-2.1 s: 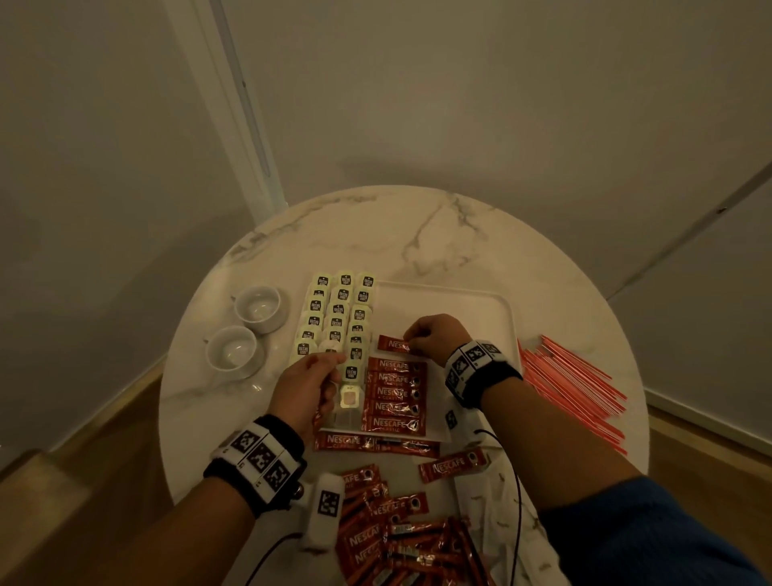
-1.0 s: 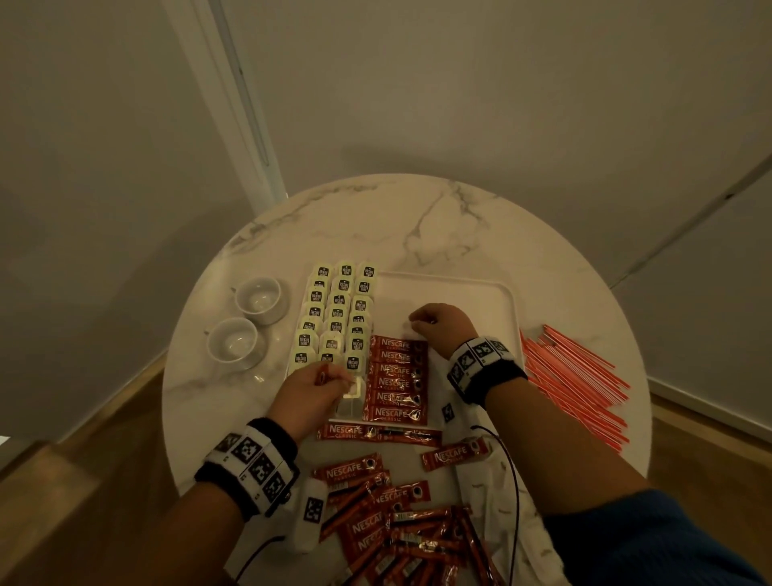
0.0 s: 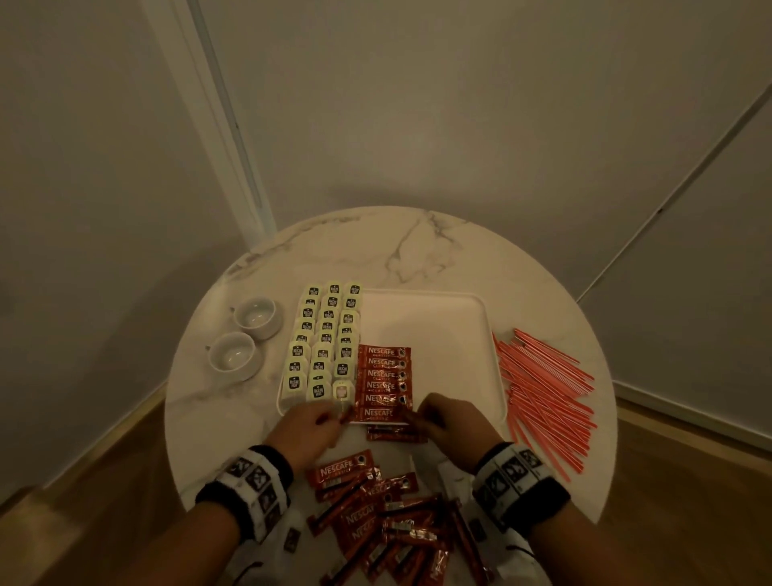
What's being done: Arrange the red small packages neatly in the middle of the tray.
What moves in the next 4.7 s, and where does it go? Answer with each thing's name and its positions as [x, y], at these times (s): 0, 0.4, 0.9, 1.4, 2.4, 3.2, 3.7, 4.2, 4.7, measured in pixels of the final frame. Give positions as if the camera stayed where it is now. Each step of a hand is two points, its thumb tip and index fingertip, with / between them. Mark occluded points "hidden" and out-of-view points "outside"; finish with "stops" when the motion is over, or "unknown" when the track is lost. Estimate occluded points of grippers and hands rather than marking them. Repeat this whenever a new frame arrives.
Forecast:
red Nescafe sachet: [408, 416] [394, 370] [383, 339] [381, 325] [380, 338] [382, 326] stops
red Nescafe sachet: [344, 416] [351, 383] [344, 339] [340, 328] [315, 352] [366, 329] [373, 320] [369, 311] [383, 328]
left hand: [339, 417]/[344, 428] [384, 357]/[382, 365] [376, 333]/[375, 339] [369, 320]/[369, 324] [337, 328]/[342, 335] [363, 310]/[367, 314] [374, 317]/[375, 316] [348, 301]/[349, 296] [321, 317]/[328, 316]
right hand: [411, 416]/[416, 420] [400, 375]/[390, 369] [402, 341]/[391, 334] [391, 325]/[384, 321] [388, 339]/[383, 337] [383, 318]/[377, 310] [383, 314]/[376, 312] [380, 313]/[375, 310] [389, 327]/[386, 323]

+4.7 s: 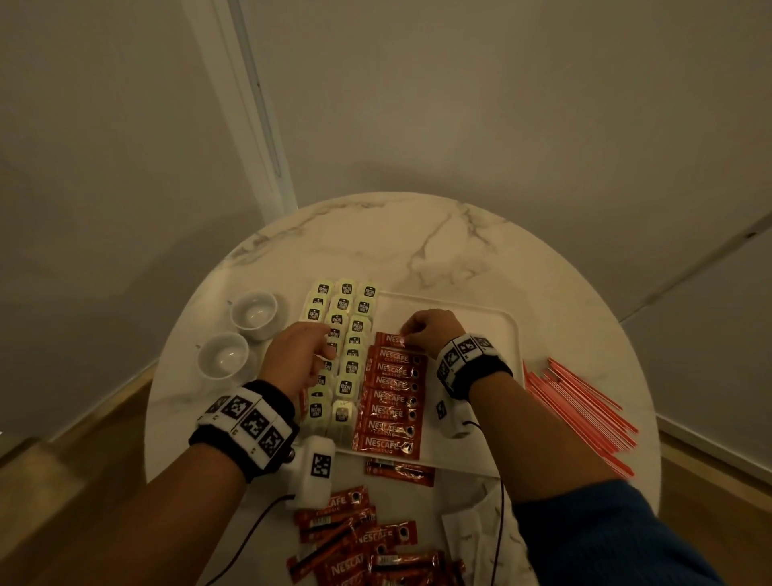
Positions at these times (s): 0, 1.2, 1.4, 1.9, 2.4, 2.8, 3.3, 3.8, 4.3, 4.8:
red Nescafe sachet: [333, 504] [367, 342] [381, 336] [388, 336] [384, 351] [367, 336] [406, 322] [398, 329] stops
left hand: [325, 331]/[334, 330] [359, 338]/[358, 323] [364, 328]/[368, 317] [363, 326]/[366, 320] [374, 327]/[379, 319] [345, 325]/[347, 324] [345, 334]/[353, 334] [352, 353]/[365, 350] [358, 360]/[372, 361] [356, 366]/[368, 365]
right hand: [404, 340]/[401, 337] [375, 346]/[379, 348] [388, 350]/[399, 344] [401, 341]/[402, 327] [382, 333]/[390, 306] [384, 352]/[376, 341] [432, 324]/[427, 318] [409, 329]/[410, 323] [395, 339]/[396, 323] [395, 340]/[395, 323]

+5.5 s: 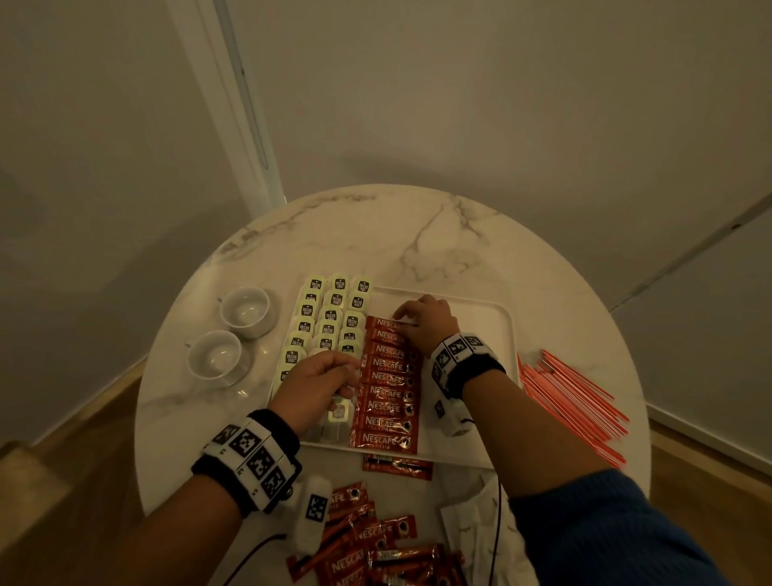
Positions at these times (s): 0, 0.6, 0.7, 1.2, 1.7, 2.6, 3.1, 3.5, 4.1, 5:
red Nescafe sachet: [398, 466] [388, 466] [387, 465] [410, 457] [407, 474] [410, 409] [399, 392] [398, 352] [394, 313] [391, 313]
red Nescafe sachet: hidden hidden hidden hidden [334, 468] [377, 403] [359, 370] [354, 341] [339, 361] [331, 358]
red Nescafe sachet: hidden hidden hidden hidden hidden [353, 467] [346, 393] [343, 346] [327, 368] [318, 366]
red Nescafe sachet: hidden hidden hidden hidden hidden [346, 493] [342, 455] hidden hidden hidden
red Nescafe sachet: hidden [357, 509] [357, 509] [370, 496] [385, 491] [430, 502] stops
left hand: [348, 368]/[361, 368] [358, 530]/[345, 506] [350, 551]/[347, 492] [348, 505]/[358, 474] [350, 468]/[358, 464] [414, 436]/[406, 427] [387, 373]/[387, 380] [376, 336]/[379, 354] [358, 366]/[361, 377] [346, 361]/[352, 366]
right hand: [395, 323]/[394, 318] [384, 502]/[378, 475] [387, 516]/[380, 464] [396, 500]/[401, 472] [395, 505]/[399, 472] [427, 427]/[424, 416] [412, 400]/[410, 408] [422, 357]/[415, 350] [416, 311]/[403, 312] [400, 310]/[396, 309]

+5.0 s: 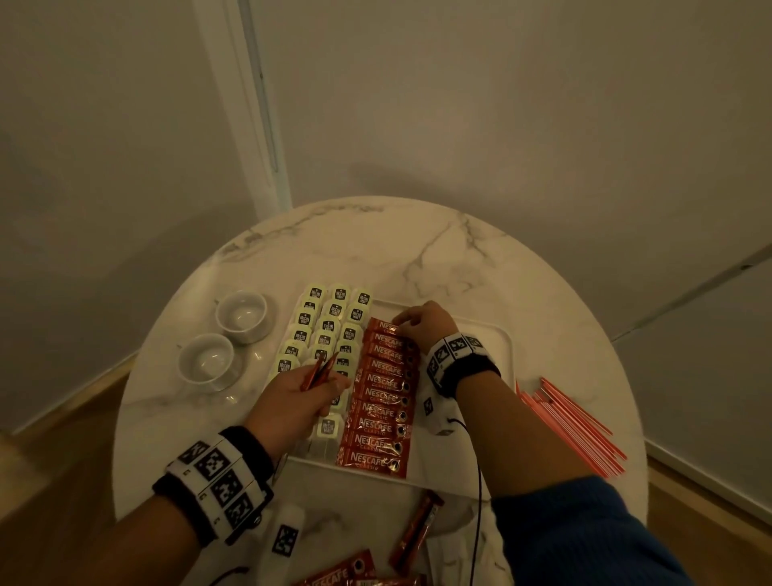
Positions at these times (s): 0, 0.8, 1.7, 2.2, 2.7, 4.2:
red Nescafe sachet: [324, 372] [335, 374] [338, 359] [383, 353] [380, 340] [395, 317]
red Nescafe sachet: [311, 379] [322, 378] [320, 380] [346, 391] [360, 346] [334, 364]
red Nescafe sachet: hidden hidden [308, 445] [334, 432] hidden hidden
left hand: [340, 377]/[346, 382] [346, 386]/[356, 389] [340, 380]/[359, 371] [383, 356]/[400, 376] [385, 351]/[375, 364] [347, 366]/[357, 378]
right hand: [399, 326]/[396, 324] [399, 340]/[392, 323] [418, 307]/[415, 288] [385, 341]/[395, 341] [394, 352]/[392, 340] [401, 314]/[398, 312]

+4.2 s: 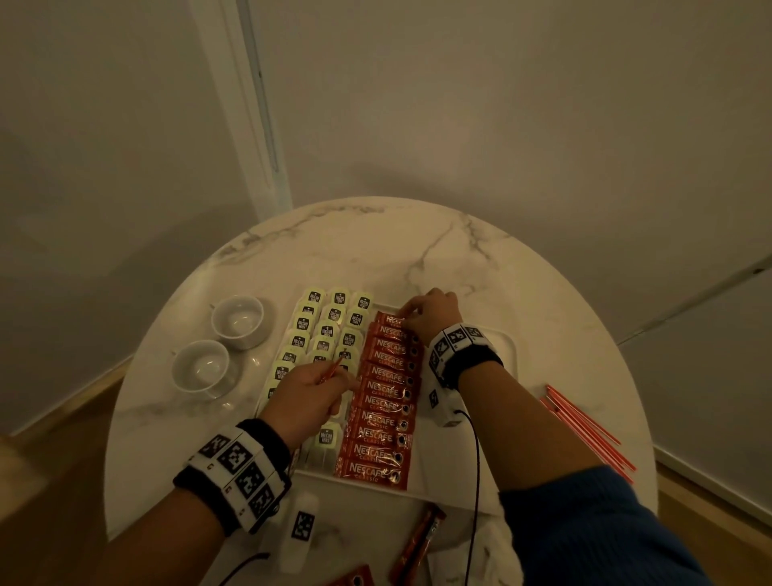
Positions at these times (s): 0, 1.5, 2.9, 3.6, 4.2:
red Nescafe sachet: [332, 372] [369, 385] [442, 404] [398, 307] [396, 313]
red Nescafe sachet: hidden [321, 460] [342, 520] hidden hidden
left hand: [346, 374]/[356, 387] [370, 404]/[383, 398] [418, 436]/[425, 477] [334, 393]/[351, 399] [334, 390]/[349, 394]
right hand: [402, 318]/[399, 317] [388, 378]/[377, 363] [434, 418]/[431, 403] [408, 305]/[401, 303] [409, 308]/[405, 309]

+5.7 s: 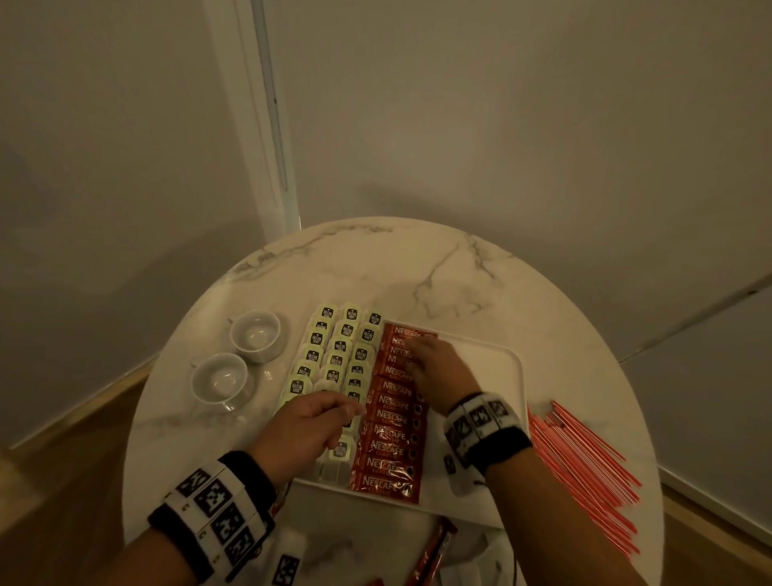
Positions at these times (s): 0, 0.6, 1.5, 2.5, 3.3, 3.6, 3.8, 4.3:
red Nescafe sachet: [279, 501] [283, 505] [337, 483] [452, 491] [437, 452] [433, 450] [444, 405] [472, 373]
left hand: [348, 405]/[365, 411] [356, 407]/[371, 414] [349, 397]/[373, 391] [439, 472]/[450, 472] [437, 462]/[434, 476] [430, 458]/[426, 477] [412, 411]/[416, 430] [387, 404]/[398, 412]
right hand: [406, 359]/[403, 338] [374, 396]/[394, 353] [395, 462]/[386, 456] [464, 530]/[467, 507] [462, 437]/[459, 466] [448, 448]/[456, 439] [463, 418]/[467, 410] [499, 393]/[488, 380]

